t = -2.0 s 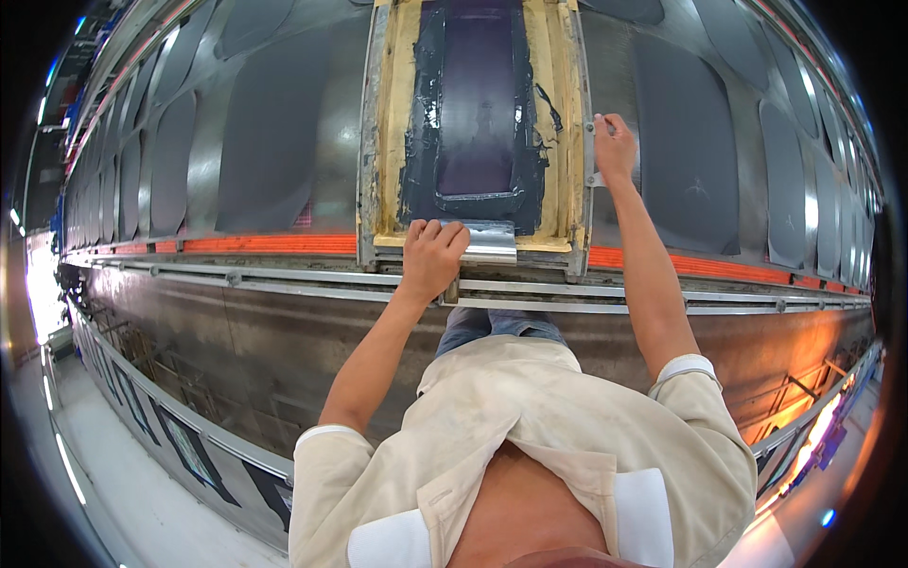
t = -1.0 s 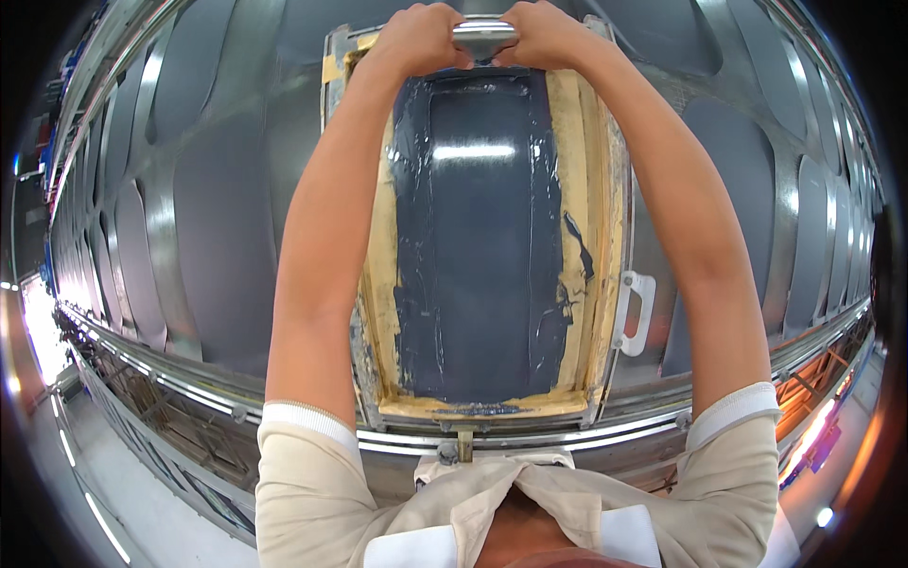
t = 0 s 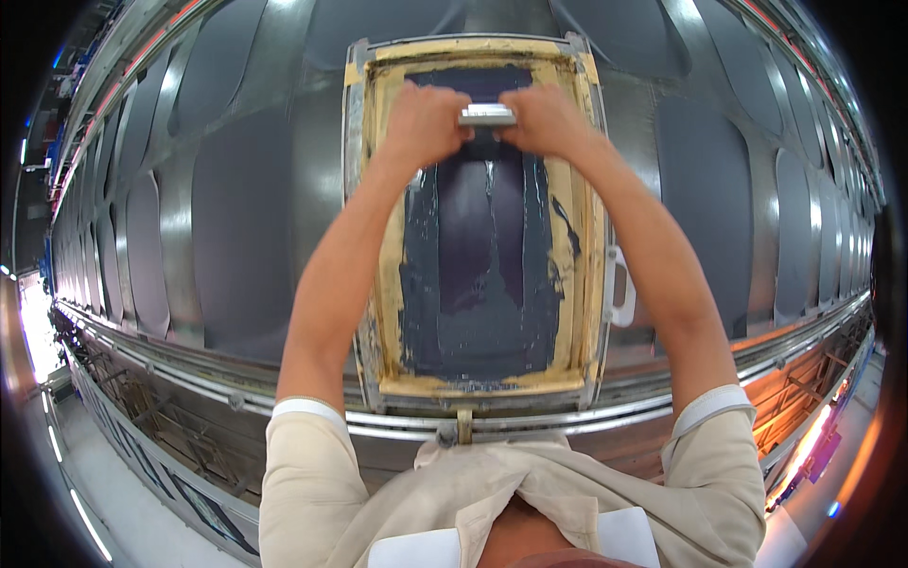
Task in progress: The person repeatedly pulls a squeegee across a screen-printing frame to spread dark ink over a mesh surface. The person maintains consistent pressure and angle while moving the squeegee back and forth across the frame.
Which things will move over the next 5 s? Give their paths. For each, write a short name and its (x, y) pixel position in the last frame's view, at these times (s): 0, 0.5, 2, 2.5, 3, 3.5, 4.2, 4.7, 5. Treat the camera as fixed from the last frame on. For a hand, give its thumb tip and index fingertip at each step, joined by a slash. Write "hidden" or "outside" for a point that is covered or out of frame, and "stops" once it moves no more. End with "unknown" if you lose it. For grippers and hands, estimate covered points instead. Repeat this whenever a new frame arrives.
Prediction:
metal-handled squeegee: (485, 115) (484, 80) (244, 356) (240, 294) (233, 106) (242, 213) (233, 159) (242, 114) (241, 231)
wooden screen-printing frame: (480, 216) (480, 216) (246, 229) (259, 234) stops
left hand: (468, 136)/(461, 121) (469, 101)/(463, 84) (238, 363)/(235, 355) (228, 297)/(229, 288) (230, 130)/(232, 112) (236, 229)/(232, 217) (226, 180)/(221, 167) (232, 135)/(231, 123) (237, 245)/(230, 237)
right hand: (503, 137)/(510, 122) (497, 99)/(503, 85) (322, 229)/(337, 227) (335, 241)/(353, 238) (236, 127)/(246, 107) (252, 225)/(253, 212) (245, 172)/(249, 157) (254, 126)/(262, 114) (250, 241)/(250, 229)

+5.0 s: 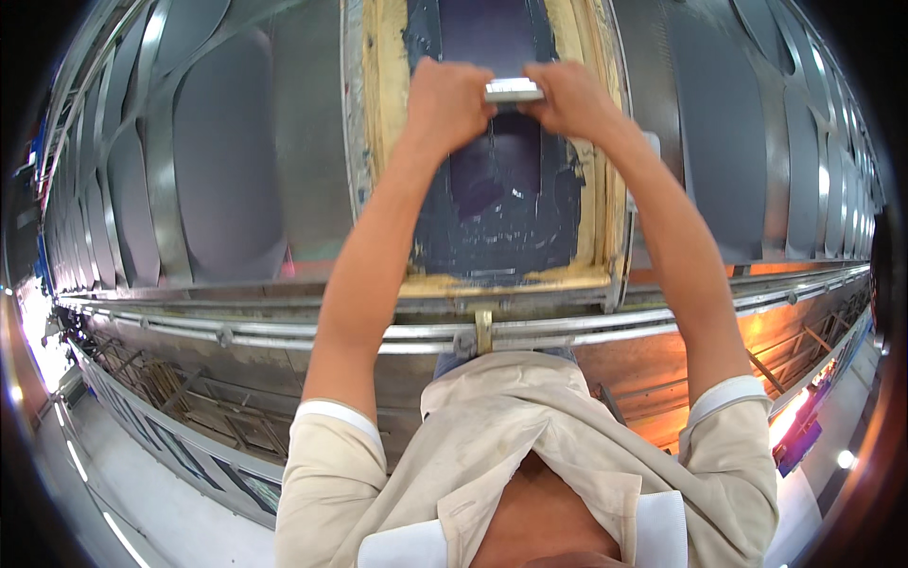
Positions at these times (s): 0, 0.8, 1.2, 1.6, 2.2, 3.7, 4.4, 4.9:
metal-handled squeegee: (509, 91) (508, 240) (269, 257) (245, 291) (217, 92) (222, 75) (226, 77) (245, 259)
wooden screen-printing frame: (492, 106) (496, 103) (259, 133) (230, 153) (222, 152) stops
left hand: (489, 109)/(481, 96) (478, 252)/(482, 236) (267, 262)/(266, 255) (235, 299)/(235, 288) (205, 105)/(206, 98) (215, 92)/(208, 85) (221, 98)/(216, 89) (238, 262)/(233, 254)
right hand: (524, 105)/(533, 90) (649, 108)/(652, 116) (378, 116)/(389, 110) (316, 116)/(332, 114) (294, 98)/(314, 81) (235, 85)/(241, 70) (238, 90)/(243, 76) (263, 203)/(275, 174)

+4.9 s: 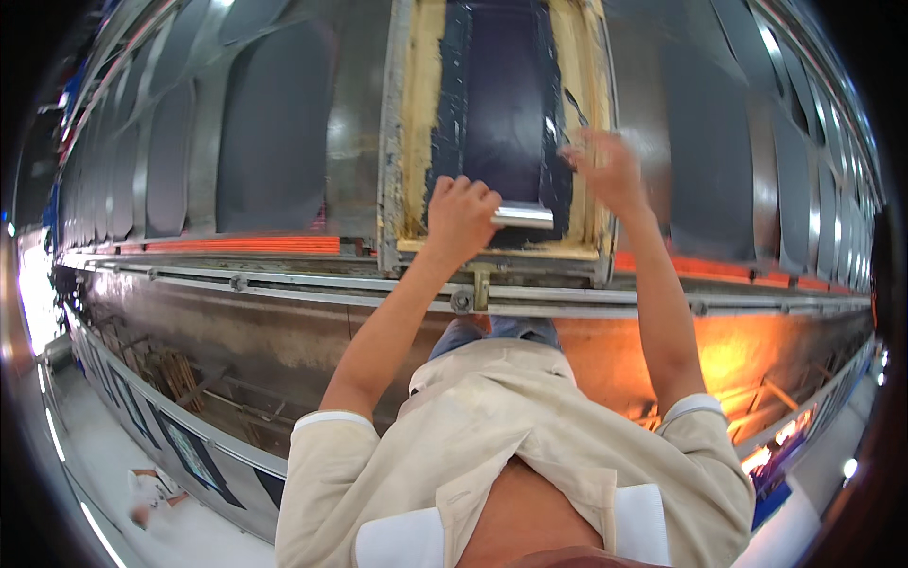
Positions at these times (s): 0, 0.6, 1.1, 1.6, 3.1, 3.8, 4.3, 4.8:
metal-handled squeegee: (508, 217) (432, 208) (266, 243) (269, 136) (276, 161) (301, 20) (275, 210) (278, 213)
wooden screen-printing frame: (501, 102) (425, 87) (284, 121) (292, 121) (292, 121) (292, 121) (292, 121) (324, 117)
left hand: (489, 220)/(493, 208) (408, 212)/(414, 205) (257, 248)/(257, 237) (254, 141)/(257, 135) (264, 166)/(260, 162) (291, 36)/(292, 25) (266, 209)/(264, 203) (267, 218)/(266, 210)
right hand: (574, 167)/(579, 147) (566, 97)/(572, 106) (368, 100)/(380, 105) (377, 119)/(392, 125) (292, 166)/(292, 156) (308, 31)/(316, 21) (277, 212)/(287, 197) (393, 91)/(409, 92)

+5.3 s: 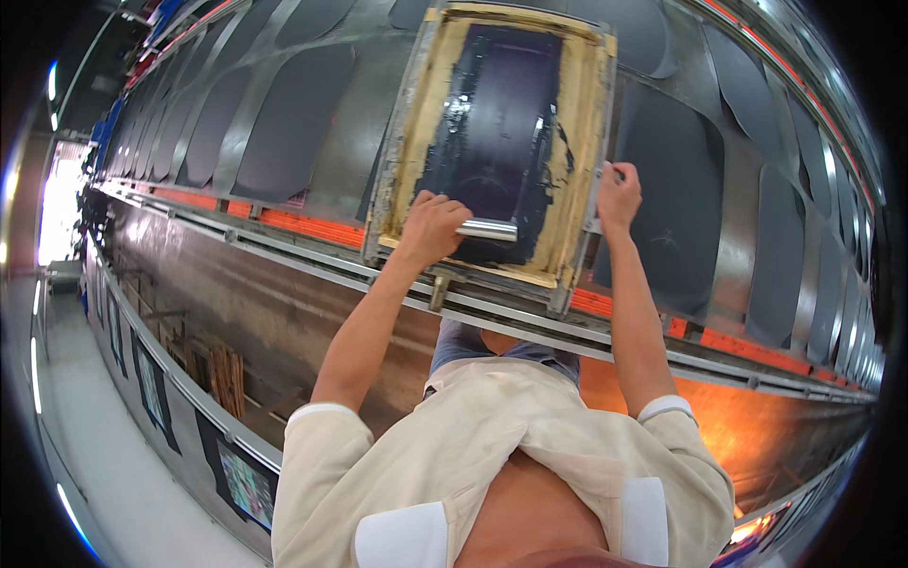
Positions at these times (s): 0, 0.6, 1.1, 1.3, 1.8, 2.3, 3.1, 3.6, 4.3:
metal-handled squeegee: (475, 229) (462, 230) (518, 50) (520, 27) (503, 128) (490, 158) (517, 60) (476, 228) (403, 212)
wooden screen-printing frame: (498, 138) (489, 147) (491, 137) (491, 137) (491, 137) (491, 137) (491, 137) (491, 137) (430, 111)
left hand: (464, 233)/(472, 223) (439, 225)/(451, 219) (498, 53)/(498, 44) (506, 41)/(506, 30) (484, 135)/(484, 125) (471, 160)/(470, 150) (503, 70)/(501, 61) (455, 231)/(458, 223) (382, 217)/(389, 204)
right hand: (615, 166)/(619, 170) (597, 169)/(604, 175) (550, 58)/(558, 45) (529, 39)/(536, 31) (512, 143)/(519, 133) (505, 170)/(512, 160) (527, 74)/(536, 68) (501, 223)/(518, 200) (539, 134)/(547, 145)

